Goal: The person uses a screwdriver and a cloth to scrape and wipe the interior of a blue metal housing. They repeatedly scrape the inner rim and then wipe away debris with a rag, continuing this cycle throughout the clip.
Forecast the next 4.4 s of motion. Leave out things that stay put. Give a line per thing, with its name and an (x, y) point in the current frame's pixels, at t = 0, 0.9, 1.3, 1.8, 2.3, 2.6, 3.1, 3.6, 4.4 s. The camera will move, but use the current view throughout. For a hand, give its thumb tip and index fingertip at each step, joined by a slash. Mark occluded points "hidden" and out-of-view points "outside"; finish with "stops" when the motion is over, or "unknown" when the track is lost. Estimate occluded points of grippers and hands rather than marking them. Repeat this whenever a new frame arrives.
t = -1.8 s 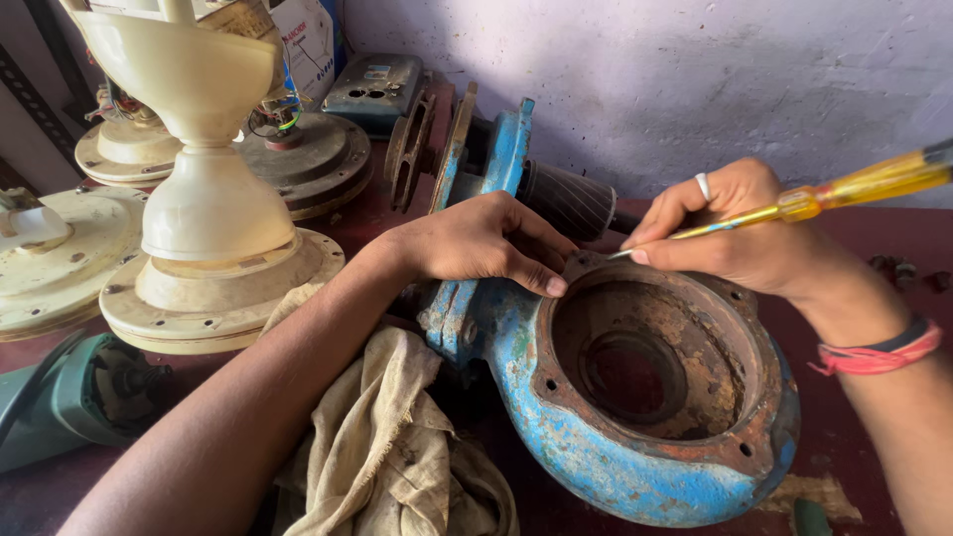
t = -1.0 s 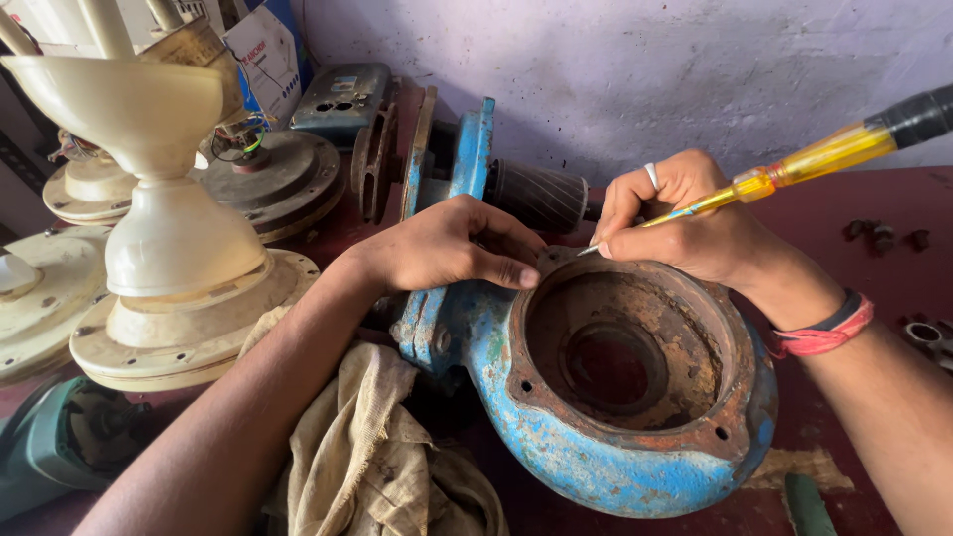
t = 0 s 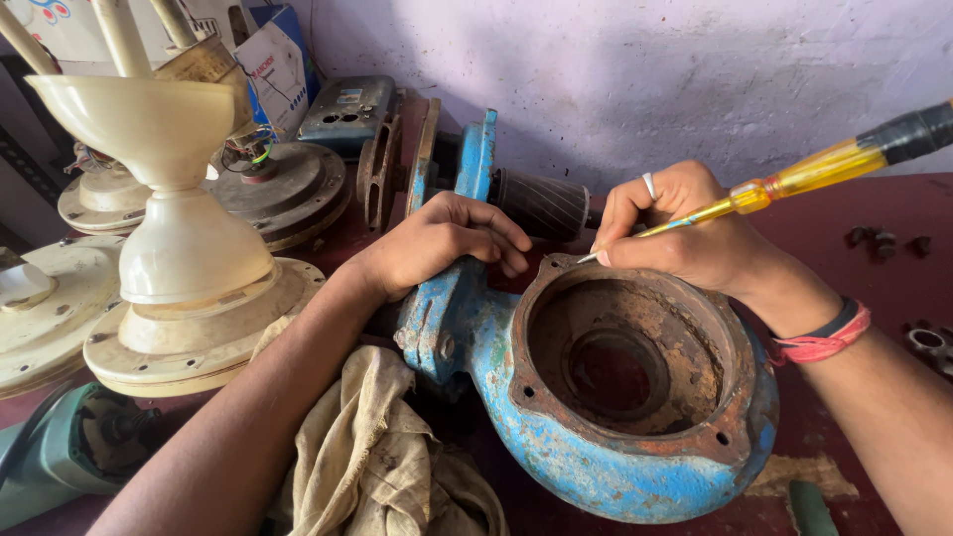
yellow-handled screwdriver: (756, 195) (738, 211) (740, 204) (744, 199) (749, 204) (737, 214) stops
left hand: (488, 254)/(523, 248) outside (447, 93)/(468, 75) (551, 220)/(581, 210) (549, 225)/(585, 214) (547, 213)/(582, 207) (546, 208)/(578, 203) (551, 199)/(580, 200) (548, 196)/(579, 200)

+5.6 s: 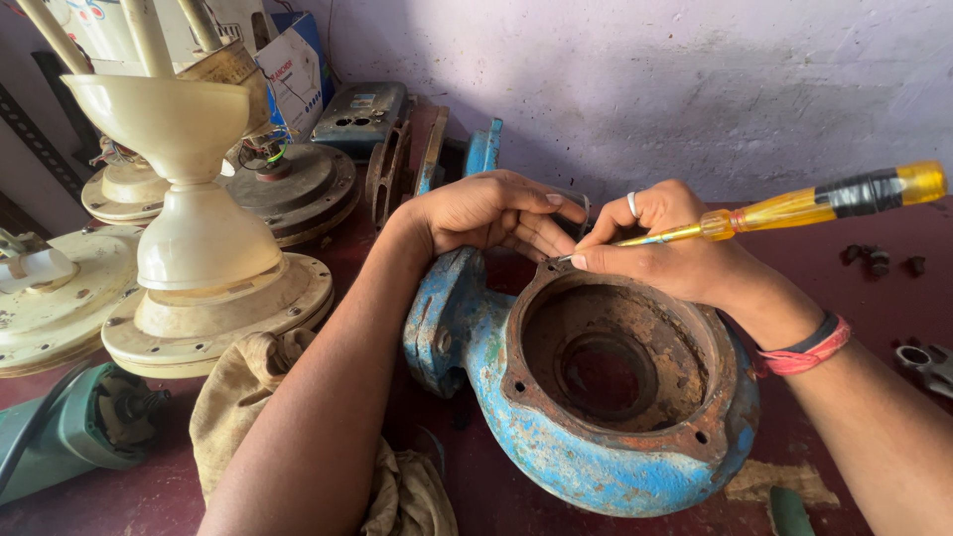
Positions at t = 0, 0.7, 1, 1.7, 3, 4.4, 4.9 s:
yellow-handled screwdriver: (724, 223) (725, 219) (722, 224) (700, 210) (709, 202) (743, 223) (729, 207)
left hand: (555, 195)/(584, 213) (555, 196)/(583, 214) (556, 196)/(585, 214) (554, 196)/(582, 218) (557, 196)/(583, 217) (549, 222)/(584, 212) (560, 204)/(584, 213)
right hand: (586, 261)/(590, 260) (581, 262)/(586, 263) (581, 261)/(585, 261) (566, 261)/(572, 261) (572, 248)/(584, 252) (583, 230)/(588, 227) (588, 269)/(593, 268)

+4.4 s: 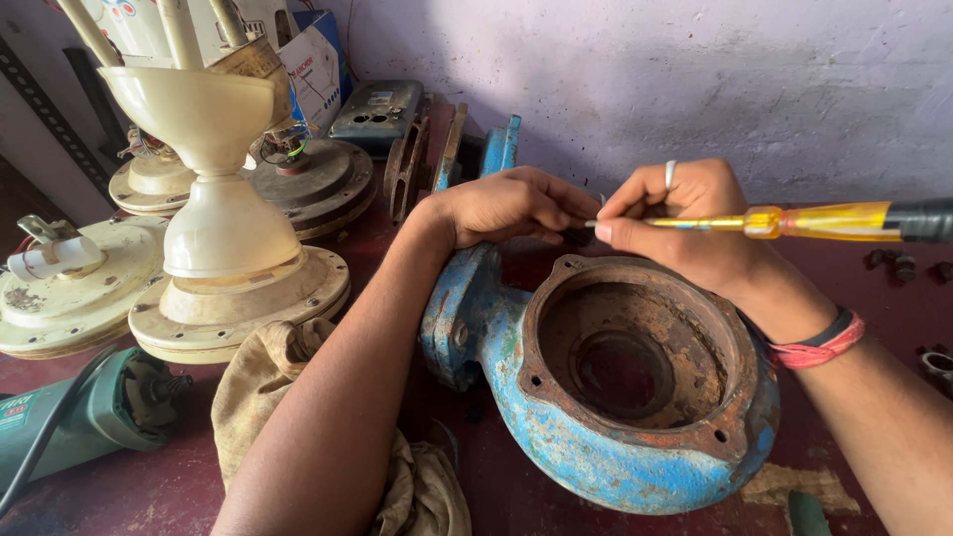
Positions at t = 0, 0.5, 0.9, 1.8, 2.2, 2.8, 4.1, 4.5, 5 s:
yellow-handled screwdriver: (767, 222) (752, 207) (744, 224) (727, 235) (741, 232) (734, 237) (733, 240) (737, 227) (759, 214)
left hand: (567, 220)/(602, 210) (578, 201)/(602, 212) (579, 201)/(601, 212) (578, 201)/(601, 215) (575, 200)/(599, 209) (576, 200)/(598, 210) (580, 226)/(602, 226) (577, 256)/(588, 252) (581, 249)/(564, 263)
right hand: (602, 227)/(607, 225) (606, 267)/(611, 266) (604, 265)/(605, 261) (592, 271)/(589, 262) (601, 263)/(605, 259) (595, 262)/(596, 257) (598, 266)/(590, 256) (606, 263)/(607, 258) (629, 266)/(629, 265)

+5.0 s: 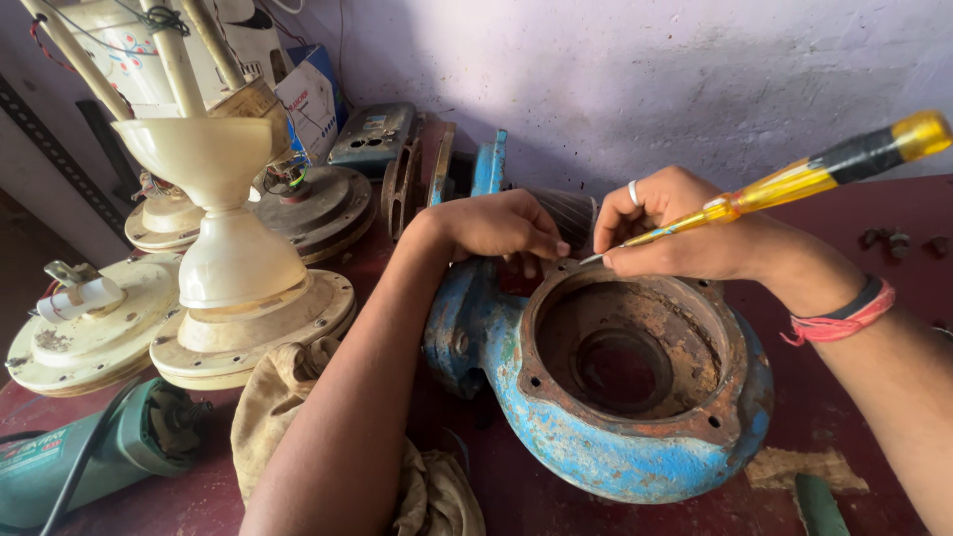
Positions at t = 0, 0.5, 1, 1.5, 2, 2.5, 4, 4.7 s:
yellow-handled screwdriver: (728, 207) (721, 215) (725, 205) (732, 203) (706, 236) (699, 236) (713, 224) (723, 204)
left hand: (567, 252)/(553, 268) (543, 130)/(550, 126) (556, 260)/(567, 262) (548, 259)/(573, 260) (548, 259)/(568, 260) (549, 257)/(569, 260) (550, 255)/(572, 258) (576, 260)/(573, 261)
right hand: (612, 266)/(611, 264) (607, 257)/(616, 253) (619, 242)/(629, 239) (621, 262)/(628, 258) (611, 277)/(598, 265) (605, 275)/(596, 262) (611, 267)/(609, 263) (605, 218)/(605, 214)

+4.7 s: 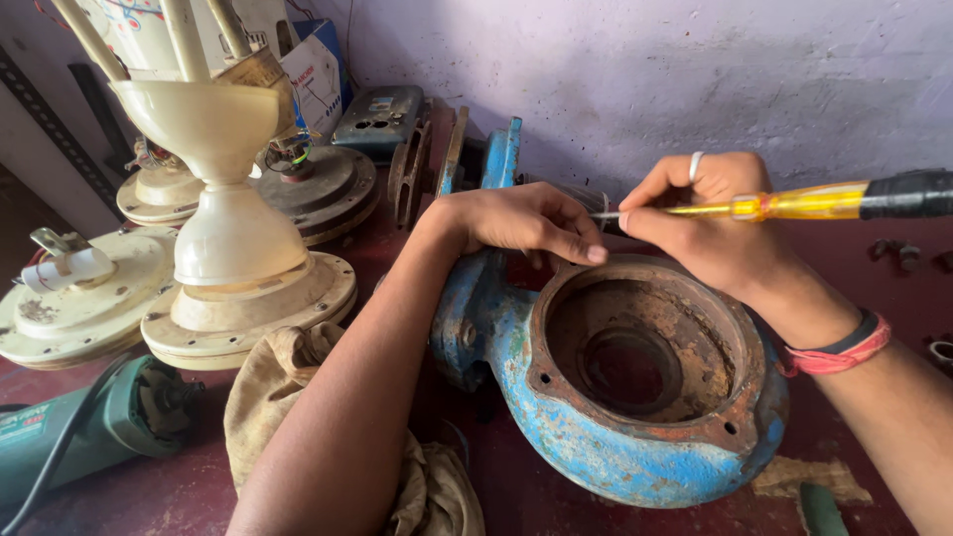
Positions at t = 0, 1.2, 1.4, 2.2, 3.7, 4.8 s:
yellow-handled screwdriver: (756, 207) (664, 205) (667, 196) (563, 135) (591, 187) (575, 188)
green sandpaper piece: (820, 511) (820, 511) (820, 511) (820, 511) (632, 251) (704, 268)
left hand: (596, 258)/(590, 259) (613, 207)/(644, 157) (661, 200)/(663, 191) (606, 142)/(583, 168) (619, 235)/(607, 213) (606, 202)/(589, 209)
right hand: (628, 216)/(628, 212) (677, 185)/(690, 157) (690, 178)/(690, 148) outside/(812, 465) (617, 251)/(615, 237) (659, 265)/(683, 263)

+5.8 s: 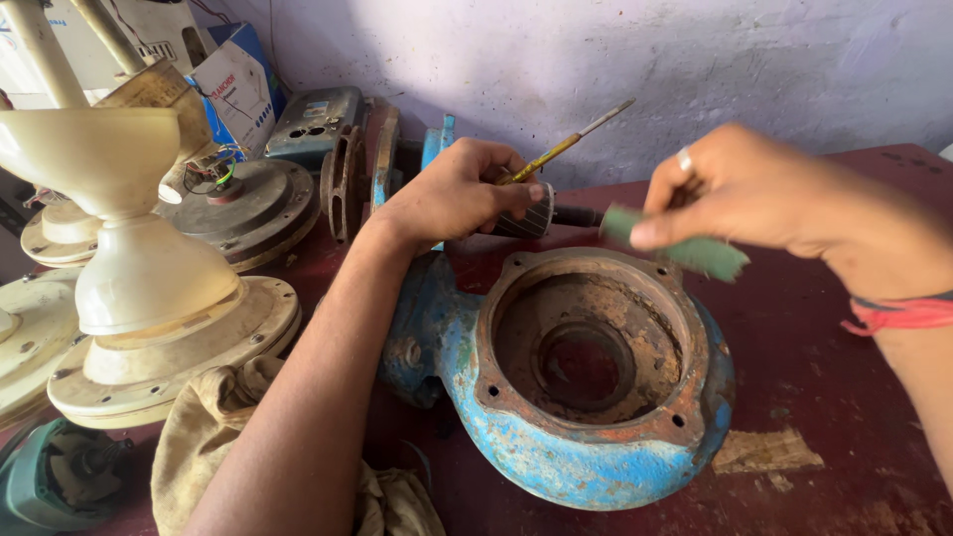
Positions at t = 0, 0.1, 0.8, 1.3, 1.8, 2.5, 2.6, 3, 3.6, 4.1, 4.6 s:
yellow-handled screwdriver: (514, 180) (521, 181) (516, 182) (518, 186) (516, 192) (523, 191) stops
green sandpaper piece: (675, 243) (689, 213) (693, 274) (679, 266) (647, 258) (602, 247) (596, 246) (596, 247) (642, 261) (682, 273) (676, 269)
right hand: (645, 243)/(661, 236) (657, 211)/(658, 195) (626, 262)/(649, 268) (634, 259)/(645, 255) (602, 251)/(611, 241) (604, 255)/(609, 241) (600, 245)/(612, 237) (596, 253)/(608, 244) (600, 249)/(610, 238) (615, 260)/(625, 251) (613, 262)/(621, 247)

